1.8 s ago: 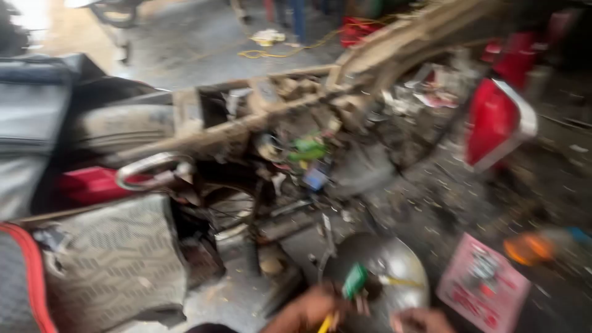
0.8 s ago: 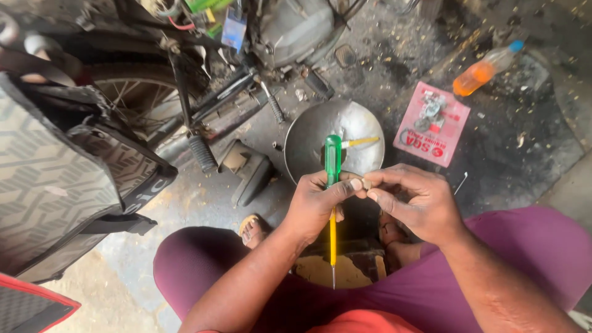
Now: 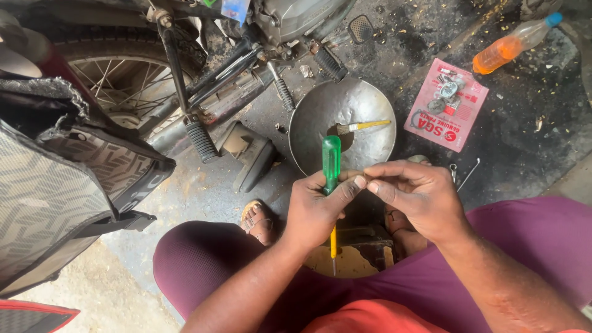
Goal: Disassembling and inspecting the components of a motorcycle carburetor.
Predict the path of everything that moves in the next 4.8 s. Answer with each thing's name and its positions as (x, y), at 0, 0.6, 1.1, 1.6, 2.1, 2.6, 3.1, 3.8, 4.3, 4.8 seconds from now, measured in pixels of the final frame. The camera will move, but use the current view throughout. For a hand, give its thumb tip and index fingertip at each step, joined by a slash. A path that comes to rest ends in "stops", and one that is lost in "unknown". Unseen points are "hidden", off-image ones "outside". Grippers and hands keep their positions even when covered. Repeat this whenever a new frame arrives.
green-handled screwdriver with yellow shaft: (332, 188) (331, 191) (329, 193) (336, 195) (341, 199) (341, 196) (334, 194) (331, 215) (328, 215) (335, 215)
yellow plastic carburetor float: (364, 178) (361, 177) (355, 179) (358, 190) (361, 190) (362, 188) (355, 186) (355, 213) (350, 213) (350, 210)
tiny float needle valve: hidden hidden hidden hidden (367, 197) (367, 193) (369, 200) (360, 217) (354, 212) hidden
left hand: (359, 182)/(363, 177) (357, 185)/(360, 177) (351, 184)/(355, 179) (355, 197)/(359, 188) (356, 196)/(363, 197) (359, 191)/(364, 197) (346, 187)/(355, 190) (351, 219)/(359, 215) (349, 219)/(351, 213) (348, 222)/(345, 210)
right hand: (377, 187)/(371, 171) (373, 186)/(368, 171) (366, 187)/(362, 173) (373, 198)/(371, 185) (374, 193)/(377, 191) (377, 192)/(377, 184) (372, 201)/(376, 197) (369, 215)/(363, 218) (359, 218)/(360, 207) (358, 209)/(359, 200)

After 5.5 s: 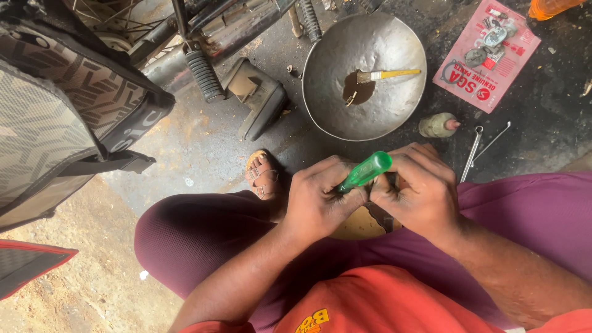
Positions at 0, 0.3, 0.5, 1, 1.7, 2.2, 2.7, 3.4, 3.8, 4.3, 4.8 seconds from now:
green-handled screwdriver with yellow shaft: (352, 182) (345, 177) (351, 181) (350, 177) (350, 181) (342, 179) (330, 174) (341, 179) (349, 182) stops
yellow plastic carburetor float: (365, 173) (365, 171) hidden hidden hidden (361, 178) (354, 173) (364, 180) (368, 181) (374, 182) hidden
left hand: (362, 190)/(362, 178) (358, 187)/(357, 175) (363, 188)/(359, 172) (366, 187)/(361, 170) (366, 194)/(361, 173) (357, 189)/(360, 179) (352, 175)/(356, 173) (364, 190)/(367, 184) stops
right hand: (373, 175)/(382, 166) (378, 172)/(380, 163) (378, 174)/(381, 163) (378, 172)/(378, 164) (377, 179)/(376, 169) (368, 179)/(378, 175) (369, 180)/(385, 159) (370, 175)/(376, 171) (377, 181)/(389, 164) (380, 184)/(402, 159) (377, 183)/(391, 166)

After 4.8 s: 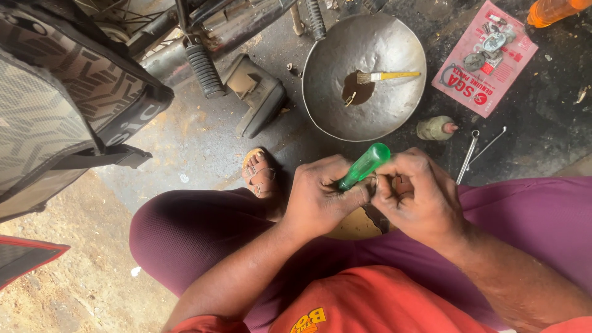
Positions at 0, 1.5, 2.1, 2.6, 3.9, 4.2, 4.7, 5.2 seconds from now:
green-handled screwdriver with yellow shaft: (353, 177) (333, 173) (345, 178) (340, 179) (331, 177) stops
left hand: (366, 188)/(362, 180) (356, 176)/(357, 174) (361, 187)/(355, 184) (357, 186)/(357, 182) (345, 174)/(347, 178) (345, 176)/(348, 178) (347, 176)/(351, 181) (342, 175)/(348, 174)
right hand: (377, 180)/(392, 161) (371, 184)/(368, 172) (376, 188)/(374, 177) (373, 187)/(379, 163) (379, 187)/(397, 144) (380, 178)/(388, 137) (377, 174)/(382, 143) (376, 173)/(381, 148)

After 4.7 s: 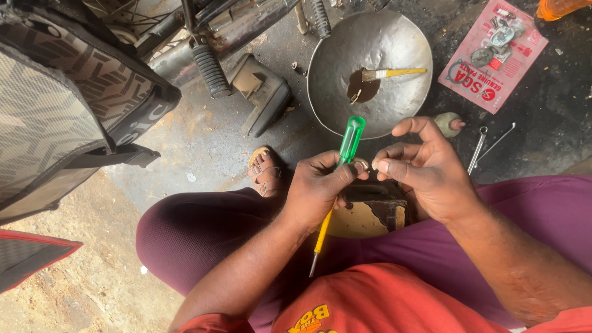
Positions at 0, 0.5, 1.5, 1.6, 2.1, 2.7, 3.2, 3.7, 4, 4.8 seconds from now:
yellow plastic carburetor float: (362, 165) (359, 164) (365, 176) (366, 174) (364, 175) (362, 178) (361, 179) (360, 179) (359, 178) (359, 170)
left hand: (358, 167)/(361, 172) (352, 166)/(359, 165) (365, 179)/(364, 176) (364, 177)/(365, 177) (357, 178)/(362, 178) (362, 186)/(360, 184) (359, 189)/(360, 180) (362, 186)/(359, 187) (358, 178)/(361, 183) (358, 173)/(360, 175)
right hand: (389, 165)/(395, 132) (388, 163)/(394, 137) (385, 173)/(394, 143) (385, 173)/(392, 145) (379, 180)/(387, 149) (375, 183)/(382, 151) (374, 188)/(381, 153) (371, 189)/(381, 154) (370, 184)/(388, 160) (378, 176)/(389, 137)

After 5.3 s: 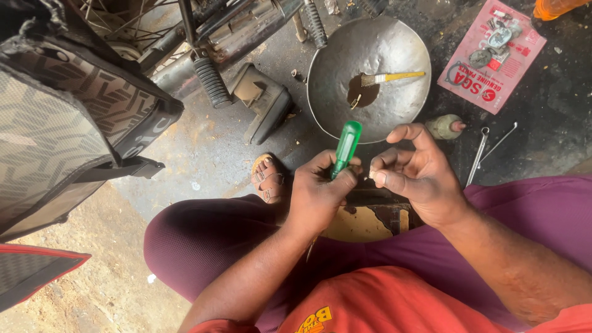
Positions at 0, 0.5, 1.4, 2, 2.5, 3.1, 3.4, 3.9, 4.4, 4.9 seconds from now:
yellow plastic carburetor float: (362, 169) (364, 169) (352, 170) (367, 160) stops
tiny float needle valve: hidden hidden (371, 174) (382, 158) (375, 163) (368, 164) (366, 165) stops
left hand: (357, 171)/(359, 171) (359, 174)/(361, 176) (340, 162)/(341, 146) (359, 173)/(343, 154) (372, 180)/(361, 145) (370, 179)/(360, 150) stops
right hand: (384, 178)/(392, 139) (382, 172)/(392, 142) (376, 178)/(388, 153) (385, 164)/(399, 141) (385, 167)/(399, 148) (379, 168)/(394, 150) (380, 168)/(393, 148) (376, 169)/(391, 147) (374, 168)/(389, 144) (374, 166)/(389, 142)

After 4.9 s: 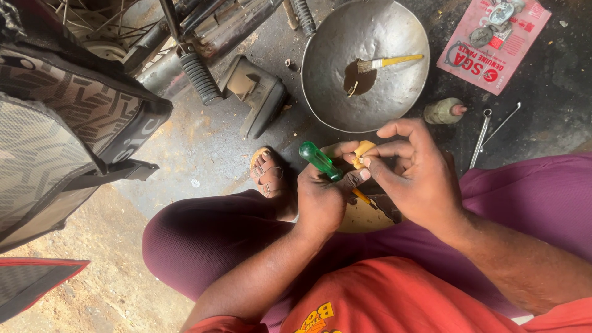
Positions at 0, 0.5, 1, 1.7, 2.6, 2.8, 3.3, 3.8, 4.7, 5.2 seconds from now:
tiny float needle valve: (361, 160) (367, 162) (356, 166) (356, 164) (356, 161) (358, 159) (356, 162) (353, 160) (365, 166) (372, 168)
left hand: (366, 174)/(354, 147) (364, 172)/(351, 144) (362, 171)/(349, 142) (362, 171)/(350, 144) (364, 172)/(346, 151) (365, 173)/(346, 150) (361, 174)/(344, 152) (358, 172)/(340, 148) (361, 170)/(340, 144) (363, 172)/(344, 147)
right hand: (371, 161)/(386, 135) (376, 163)/(383, 138) (373, 172)/(371, 161) (367, 175)/(367, 166) (365, 163)/(361, 158) (365, 164)/(361, 158) (363, 167)/(359, 158) (361, 167)/(362, 155) (373, 170)/(372, 161) (376, 174)/(373, 170)

